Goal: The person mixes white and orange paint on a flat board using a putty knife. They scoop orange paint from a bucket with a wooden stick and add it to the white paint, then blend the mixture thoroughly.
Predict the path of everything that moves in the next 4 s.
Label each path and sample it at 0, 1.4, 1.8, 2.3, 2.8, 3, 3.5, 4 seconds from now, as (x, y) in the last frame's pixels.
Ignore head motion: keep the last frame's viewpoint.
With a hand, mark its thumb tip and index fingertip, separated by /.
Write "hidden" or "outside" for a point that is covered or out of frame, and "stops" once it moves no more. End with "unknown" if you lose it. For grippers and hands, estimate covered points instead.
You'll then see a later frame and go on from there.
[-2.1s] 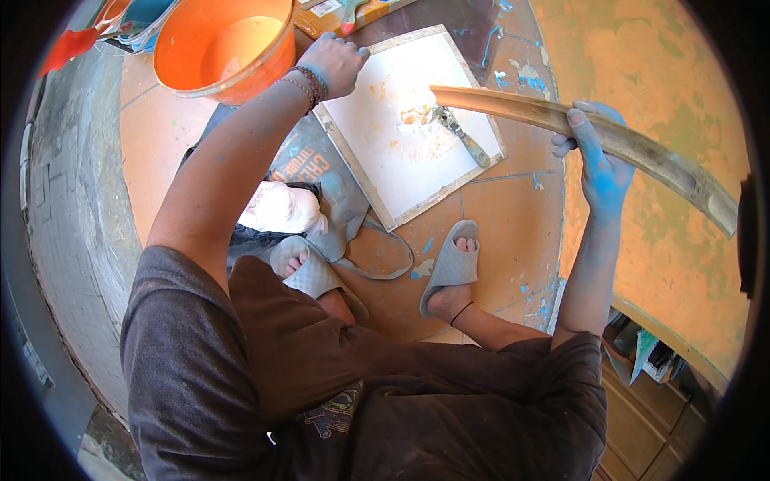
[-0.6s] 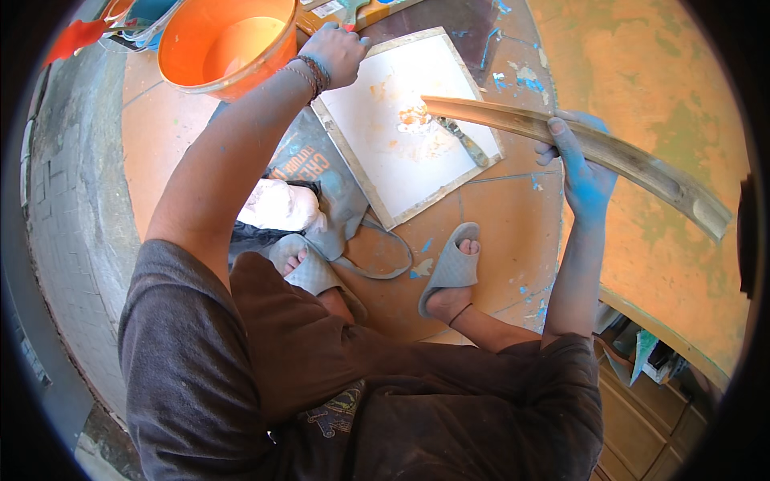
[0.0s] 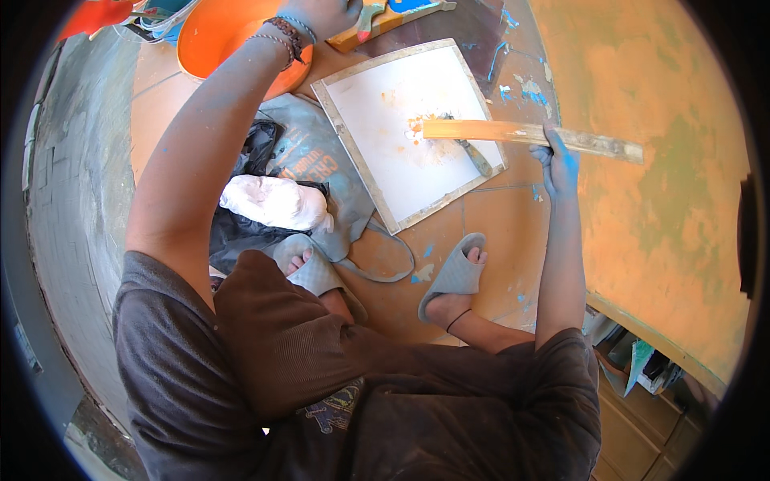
wooden bamboo stick: (529, 133) (349, 9) (394, 22) (408, 39) (501, 99) (537, 126) (563, 130) (575, 125)
orange paint bucket: (238, 46) (253, 32) (254, 34) (247, 37) stops
left hand: outside (173, 32)/(174, 45) (179, 28)/(176, 48) (167, 38)/(173, 61) (166, 61)/(165, 84) (171, 68)/(168, 90) (183, 107)/(178, 110) (192, 109)/(186, 112)
right hand: (547, 129)/(542, 130) outside (431, 17)/(427, 19) (442, 39)/(439, 41) (540, 108)/(534, 106) (573, 132)/(568, 131) (588, 125)/(584, 121) (592, 117)/(589, 113)

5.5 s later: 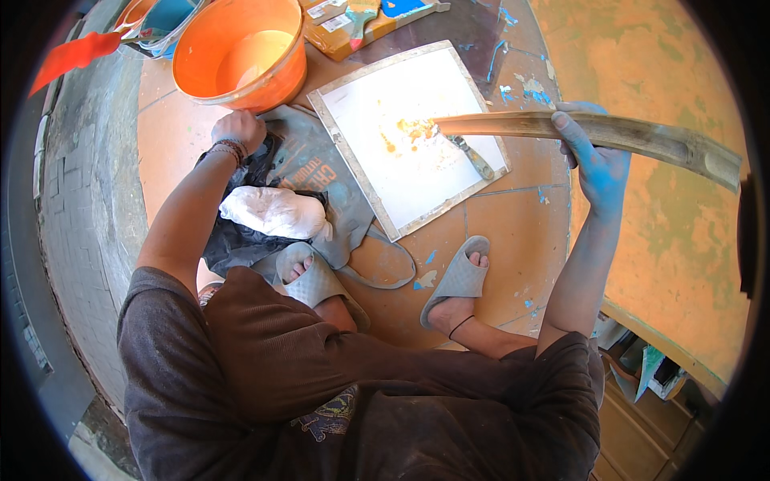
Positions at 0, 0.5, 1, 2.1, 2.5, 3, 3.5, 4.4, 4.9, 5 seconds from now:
wooden bamboo stick: (565, 125) (558, 120) (545, 112) (527, 104) outside (370, 5) (376, 7) (385, 50) (374, 51) (364, 46)
orange paint bucket: (241, 52) (241, 52) (241, 52) (241, 52) (243, 49) (258, 40) (272, 41) (280, 40) (260, 44) (254, 47)
left hand: (255, 121)/(244, 125) (240, 125)/(231, 128) (223, 126)/(215, 130) (192, 116)/(187, 123) (179, 53)/(198, 55) (201, 28)/(211, 38) (211, 24)/(219, 40) (217, 20)/(224, 36) (189, 39)/(200, 52) (187, 42)/(196, 54)
right hand: (558, 114)/(560, 112) (542, 110)/(544, 105) (519, 106)/(522, 99) (555, 117)/(544, 116) outside (348, 1)/(353, 11) (344, 8)/(352, 12) (387, 37)/(384, 40) (418, 46)/(409, 48) (412, 41)/(402, 42)

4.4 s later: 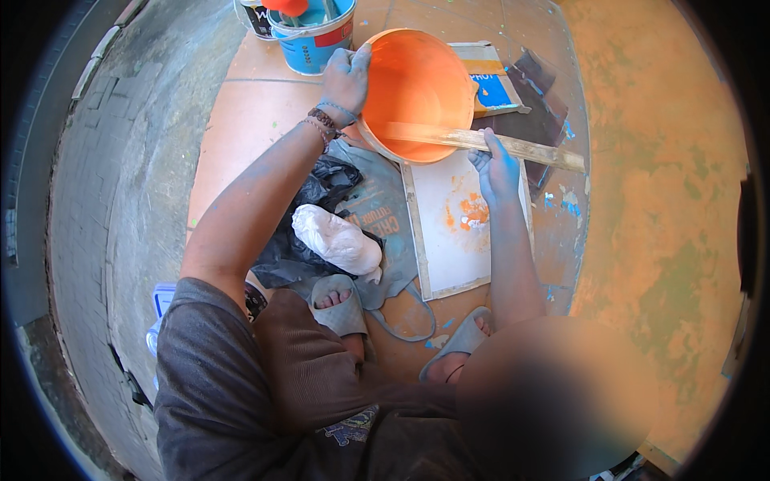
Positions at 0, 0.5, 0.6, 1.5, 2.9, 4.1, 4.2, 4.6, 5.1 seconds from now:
wooden bamboo stick: (481, 141) (475, 139) (470, 132) (475, 128) (505, 162) (592, 241) (601, 244) (608, 227) (603, 223)
orange paint bucket: (411, 96) (385, 86) (375, 84) (375, 90) stops
left hand: (366, 46)/(358, 61) (322, 44)/(320, 60) (315, 43)/(313, 58) (291, 63)/(296, 76) (268, 64)/(260, 80) (439, 37)/(416, 35) (504, 85)/(485, 79) (613, 248)/(625, 210) (605, 244)/(610, 234)
right hand: (489, 131)/(483, 131) (510, 150)/(501, 147) (508, 145)/(499, 141) (511, 144)/(503, 142) (543, 185)/(533, 182) (612, 238)/(606, 230) (609, 233)/(603, 225) (574, 223)/(573, 214) (542, 232)/(546, 211)

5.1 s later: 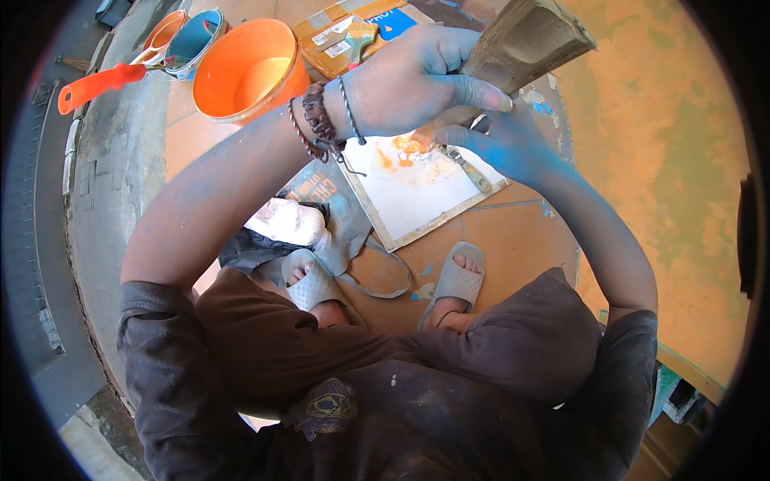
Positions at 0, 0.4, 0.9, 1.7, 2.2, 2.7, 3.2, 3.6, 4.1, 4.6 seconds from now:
wooden bamboo stick: (484, 78) (435, 57) (392, 42) (368, 49) (373, 60) (369, 52) (329, 48) (333, 51) (339, 53) (341, 59)
putty knife: (467, 168) (463, 163) (459, 132) (440, 128) (439, 136) (446, 131) (418, 145) (437, 149) (407, 141) (402, 129)
left hand: (498, 102)/(511, 90) (450, 47)/(459, 34) (390, 4)/outside outside (373, 4)/outside (370, 6)/outside outside outside outside outside
right hand: (449, 133)/(456, 109) (471, 187)/(480, 171) (466, 138)/(471, 124) (434, 132)/(437, 123) (438, 135)/(438, 126) (445, 132)/(447, 122) (434, 164)/(421, 154) (454, 158)/(444, 146) (427, 158)/(415, 152) (427, 144)/(409, 138)

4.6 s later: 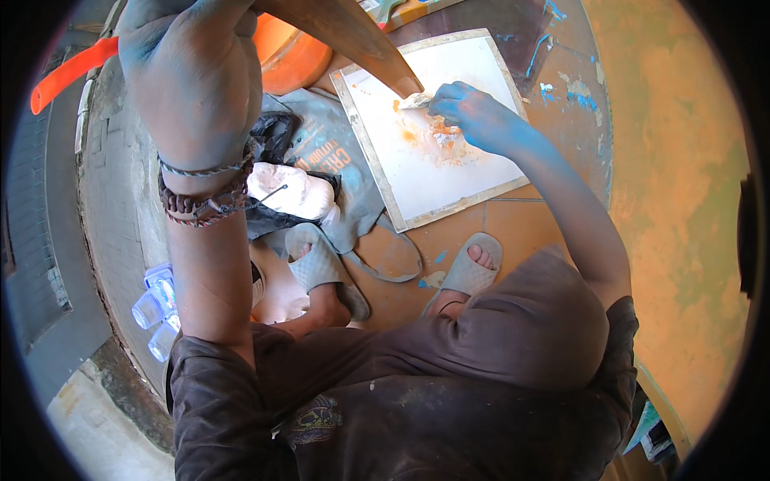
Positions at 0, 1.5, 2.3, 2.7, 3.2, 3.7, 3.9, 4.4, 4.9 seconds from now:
wooden bamboo stick: (325, 18) (371, 37) (338, 32) (363, 42) (353, 34) (352, 33) (346, 34) (342, 29) (326, 50)
putty knife: (426, 102) (472, 155) (462, 122) (471, 120) (472, 121) (502, 108) (496, 114) (466, 101) (453, 120)
left hand: outside outside outside outside outside outside outside outside (281, 21)/outside
right hand: (454, 123)/(433, 114) (489, 177)/(484, 163) (465, 117)/(466, 102) (481, 119)/(481, 105) (480, 118)/(480, 104) (526, 99)/(529, 93) (521, 105)/(522, 102) (465, 104)/(465, 86) (468, 135)/(454, 121)

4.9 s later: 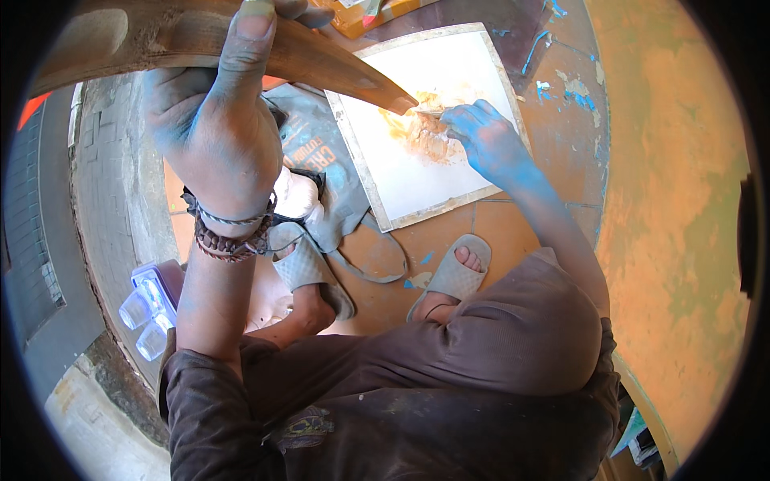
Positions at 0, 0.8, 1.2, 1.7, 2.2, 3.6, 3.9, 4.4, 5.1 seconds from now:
wooden bamboo stick: (286, 51) (268, 49) (272, 49) (303, 47) (317, 64) (324, 102) stops
putty knife: (443, 118) (413, 107) (444, 103) (445, 125) (447, 125) (447, 124) (447, 124) (453, 122) (464, 122)
left hand: (235, 24)/outside (191, 25)/outside (203, 24)/outside (256, 22)/outside (322, 45)/(320, 26) (333, 96)/(334, 72) (336, 97)/(337, 72) stops
right hand: (459, 134)/(444, 119) (435, 135)/(419, 128) (468, 131)/(448, 117) (471, 147)/(451, 133) (472, 146)/(456, 132) (466, 145)/(459, 134) (464, 146)/(459, 134) (466, 146)/(461, 134) (474, 138)/(473, 122)

